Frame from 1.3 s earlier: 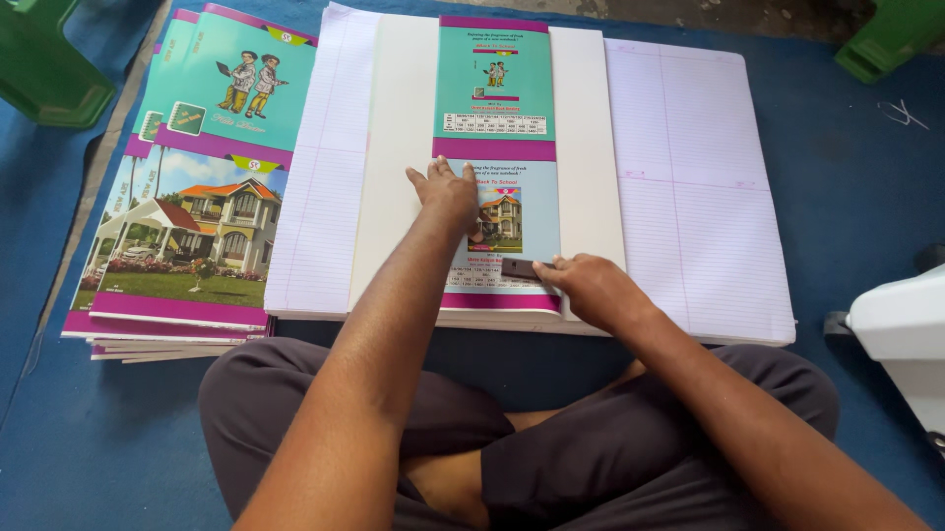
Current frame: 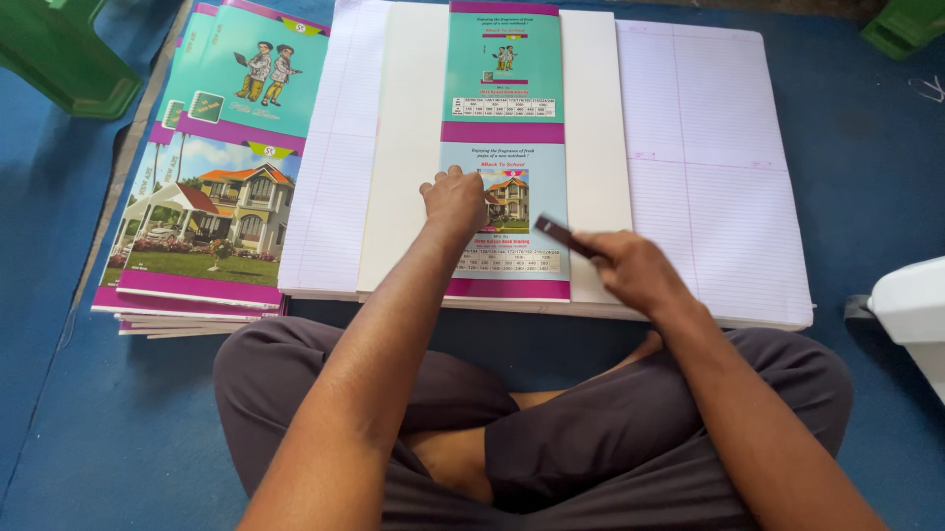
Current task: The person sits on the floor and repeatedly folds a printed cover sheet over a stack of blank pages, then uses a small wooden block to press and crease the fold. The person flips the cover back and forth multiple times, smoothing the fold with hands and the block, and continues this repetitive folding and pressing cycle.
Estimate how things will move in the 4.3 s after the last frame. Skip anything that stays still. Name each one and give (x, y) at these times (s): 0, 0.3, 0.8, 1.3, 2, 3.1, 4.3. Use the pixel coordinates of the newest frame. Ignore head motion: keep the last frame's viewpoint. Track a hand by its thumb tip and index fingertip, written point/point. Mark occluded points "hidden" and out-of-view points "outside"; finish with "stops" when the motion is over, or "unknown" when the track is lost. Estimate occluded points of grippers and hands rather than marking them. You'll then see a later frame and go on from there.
dark brown wooden block: (570, 239) (651, 191) (672, 199) (678, 214) stops
folded printed cover with pages: (505, 143) (505, 143) (505, 143) (500, 137) (496, 126) (470, 116) (363, 91)
left hand: (479, 213)/(476, 193) (478, 215)/(474, 192) (482, 223)/(469, 194) (484, 214)/(468, 180) (482, 197)/(461, 165) (523, 178)/(522, 176) (314, 96)/(303, 81)
right hand: (595, 261)/(578, 234) (660, 220)/(659, 189) (663, 220)/(672, 199) (566, 223)/(567, 217) (561, 255)/(570, 235) (524, 234)/(519, 225) (560, 229)/(561, 216)

